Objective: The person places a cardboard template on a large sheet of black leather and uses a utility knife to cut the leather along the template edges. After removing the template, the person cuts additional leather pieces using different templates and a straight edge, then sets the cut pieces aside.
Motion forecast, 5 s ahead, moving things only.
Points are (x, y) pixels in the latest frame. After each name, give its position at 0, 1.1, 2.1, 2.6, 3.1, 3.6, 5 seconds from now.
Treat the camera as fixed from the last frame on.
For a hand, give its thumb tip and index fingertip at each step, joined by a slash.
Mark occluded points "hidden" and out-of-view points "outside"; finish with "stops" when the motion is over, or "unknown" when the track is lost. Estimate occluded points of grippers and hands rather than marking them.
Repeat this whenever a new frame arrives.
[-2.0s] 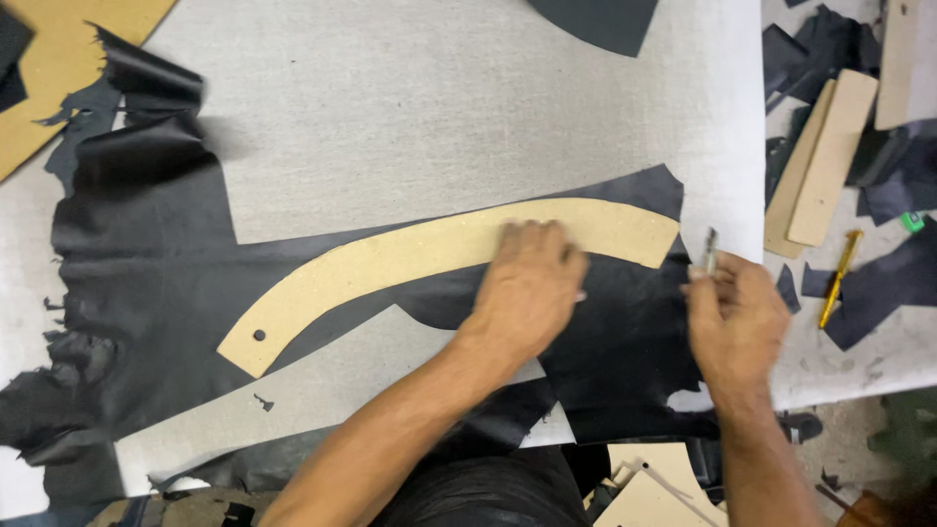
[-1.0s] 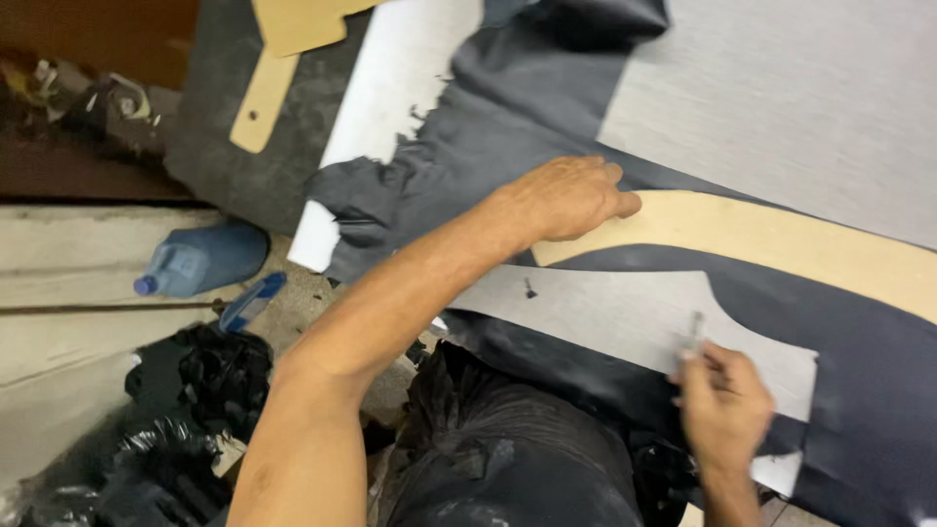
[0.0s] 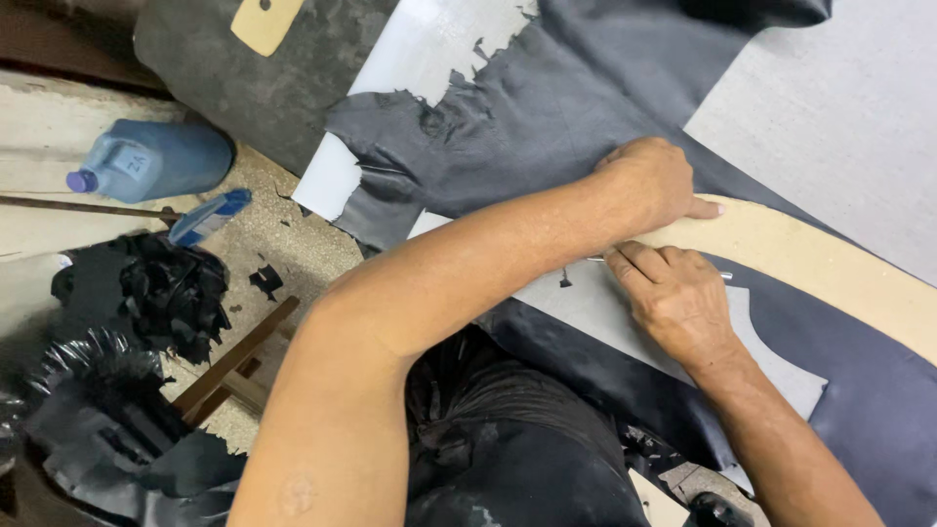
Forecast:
metal utility knife: (659, 268) outside (795, 215) outside outside hidden outside
curved black leather strip: hidden hidden hidden hidden hidden (862, 283) (711, 254)
left hand: (685, 218)/(687, 209) (801, 257)/(866, 303) (759, 343)/(773, 272) (753, 337)/(773, 275) (621, 233)/(644, 177) (625, 216)/(633, 183) (456, 210)/(441, 172)
right hand: (639, 282)/(615, 255) (892, 401)/(906, 369) (797, 233)/(794, 208) outside (906, 406)/outside (740, 518)/(719, 511) (807, 316)/(862, 297)

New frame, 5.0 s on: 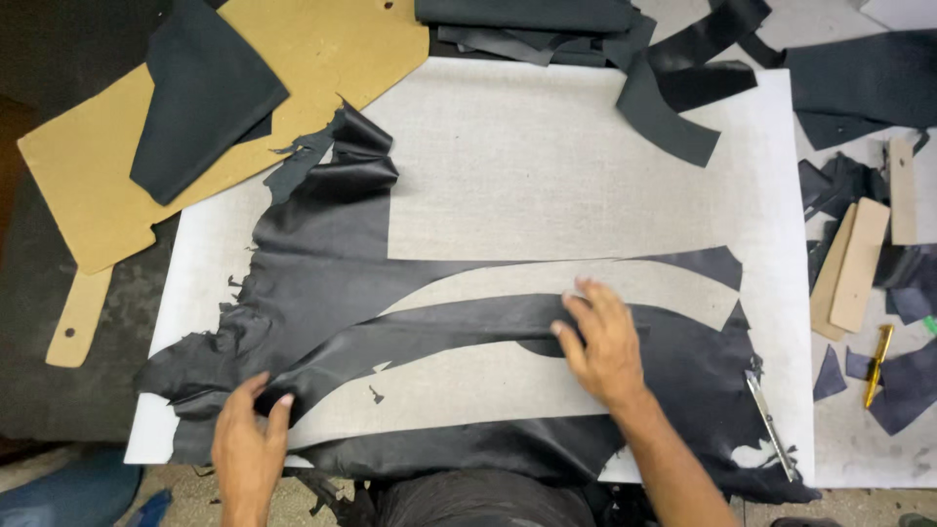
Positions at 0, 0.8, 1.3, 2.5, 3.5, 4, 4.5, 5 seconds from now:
curved black leather strip: (468, 322) (467, 323) (467, 323) (467, 323) (554, 339) hidden hidden hidden
curved matte dark leather strip: (651, 102) (543, 149) (419, 365) (519, 331) (573, 311) hidden hidden hidden
left hand: (287, 398)/(263, 377) (447, 373)/(409, 307) (306, 466)/(308, 412) (389, 352)/(371, 326) (466, 336)/(462, 324) unknown
right hand: (563, 323)/(575, 292) (515, 218)/(533, 190) (475, 377)/(468, 350) (623, 349)/(664, 329) (587, 371)/(600, 342) (676, 305)/(679, 291) (673, 295)/(696, 277) (659, 268)/(670, 269)

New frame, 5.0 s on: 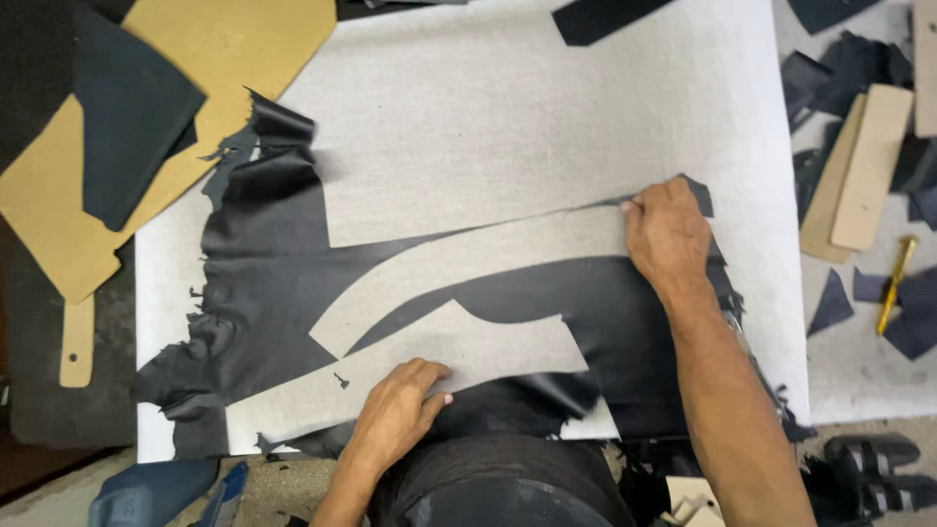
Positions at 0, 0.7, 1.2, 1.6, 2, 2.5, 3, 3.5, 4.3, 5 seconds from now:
metal utility knife: (752, 362) (752, 362) (752, 362) (768, 330) (787, 332) (871, 255) (871, 242) outside (738, 304) (546, 269)
large black leather sheet: (263, 278) (257, 300) (256, 300) (272, 298) (261, 286) stops
small leather scrap with thin tail: (691, 193) (654, 202) stops
wide yellow rectangular template: (827, 190) (827, 190) (827, 190) (827, 190) (827, 190) (827, 190) (852, 187) (910, 186) (592, 295) (601, 294)
left hand: (448, 395)/(445, 371) (387, 441)/(367, 421) (314, 379)/(306, 372) (282, 357)/(274, 352) (443, 333)/(433, 310) (649, 375)/(648, 295) (550, 362)/(533, 293) (496, 335)/(470, 285) (514, 313)/(515, 279) (613, 387)/(593, 314)
right hand: (628, 205)/(640, 204) (597, 381)/(615, 356) (558, 376)/(565, 369) (765, 364)/(774, 344) (790, 350)/(800, 341) (840, 260)/(876, 246) (835, 270)/(870, 256) (936, 264)/outside (721, 313)/(747, 286) (567, 279)/(556, 261)

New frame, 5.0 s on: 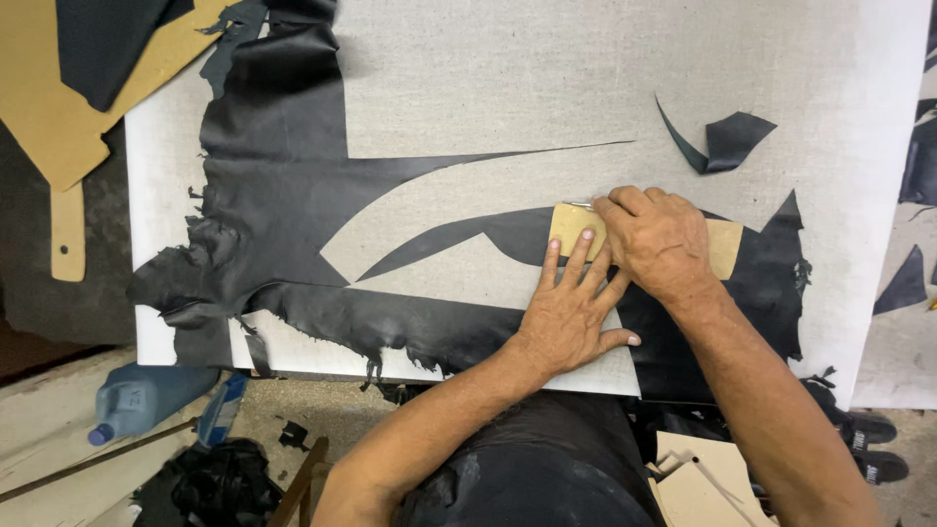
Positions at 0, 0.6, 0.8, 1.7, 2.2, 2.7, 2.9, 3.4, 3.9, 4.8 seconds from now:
metal utility knife: (593, 206) (774, 260) (751, 250) (559, 248) (558, 264) (785, 291) (774, 298) (743, 227) outside (818, 90)
wide yellow rectangular template: (644, 242) (644, 242) (644, 242) (644, 242) (644, 242) (644, 242) (657, 215) (486, 87) stops
rectangular black leather piece with sliver: hidden hidden hidden hidden hidden hidden (658, 251) (653, 226) (580, 13) outside
ragged black leather remnant: hidden hidden hidden hidden hidden hidden hidden (680, 320) (680, 320) (710, 314)
left hand: (640, 343)/(630, 264) (636, 338)/(636, 262) (636, 338)/(642, 263) (650, 241)/(647, 242) (651, 233)/(662, 239) (605, 234)/(660, 234) (595, 215)/(633, 183) (613, 246)/(643, 177) (505, 35)/(503, 23) (657, 263)/(638, 252)
right hand: (610, 222)/(601, 200) (760, 266)/(772, 259) (738, 266)/(748, 261) (564, 245)/(571, 249) (588, 287)/(583, 274) (785, 303)/(770, 278) (764, 310)/(773, 289) (715, 243)/(721, 229) outside (783, 107)/(796, 82)

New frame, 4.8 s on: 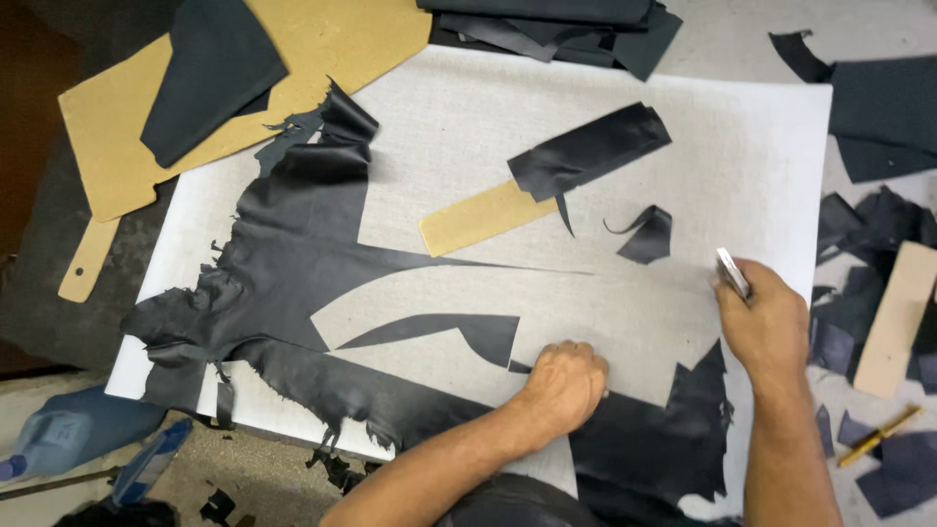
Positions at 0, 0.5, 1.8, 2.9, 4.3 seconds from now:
metal utility knife: (733, 275) (723, 441) (711, 392) (698, 332) (642, 415)
narrow pale rectangular template: (896, 319) (896, 319) (896, 319) hidden (584, 362)
ragged black leather remnant: (651, 446) (658, 475) (601, 366) (600, 306) (613, 305)
left hand: (610, 389)/(595, 375) (603, 435)/(598, 417) (538, 306)/(524, 285) (615, 397)/(616, 320) (511, 379)/(512, 363)
right hand: (716, 279)/(728, 262) (707, 429)/(726, 433) (697, 395)/(740, 388) (680, 310)/(701, 319) (650, 412)/(648, 383)

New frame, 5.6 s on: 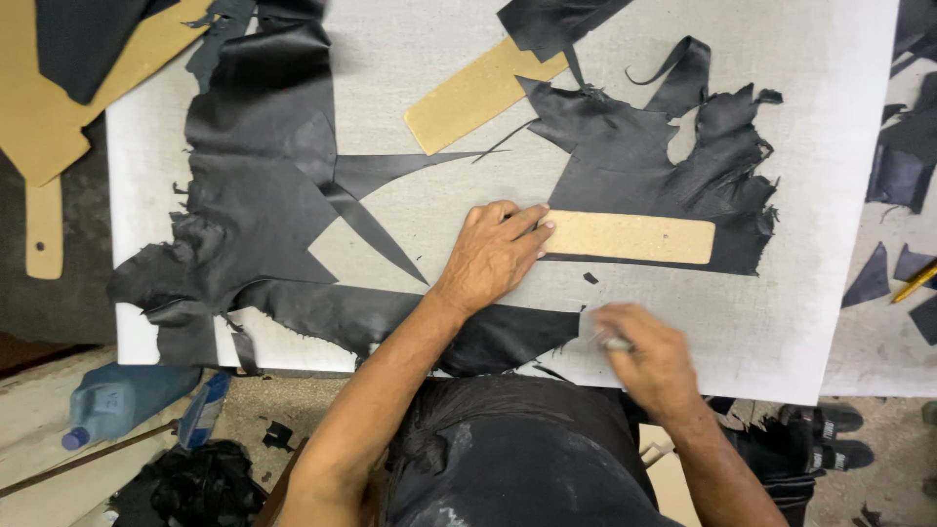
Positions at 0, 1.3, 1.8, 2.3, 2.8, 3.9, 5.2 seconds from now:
metal utility knife: (616, 344) (569, 216) (766, 247) (718, 279) (559, 260) (797, 321) (589, 171)
narrow pale rectangular template: (627, 237) (629, 242) (629, 242) (629, 242) (629, 242) (647, 197) (655, 197)
narrow black leather strip: hidden hidden hidden hidden hidden (739, 362) (893, 265)
left hand: (539, 253)/(553, 225) (614, 340)/(601, 266) (634, 317)/(637, 253) (639, 290)/(686, 245) (645, 238)/(646, 237) (625, 262)/(632, 210) (645, 303)/(626, 228)
right hand: (603, 331)/(593, 319) (590, 231)/(577, 209) (780, 253)/(774, 240) (712, 294)/(722, 289) (554, 265)/(564, 260) (797, 335)/(809, 328) (615, 190)/(599, 163)

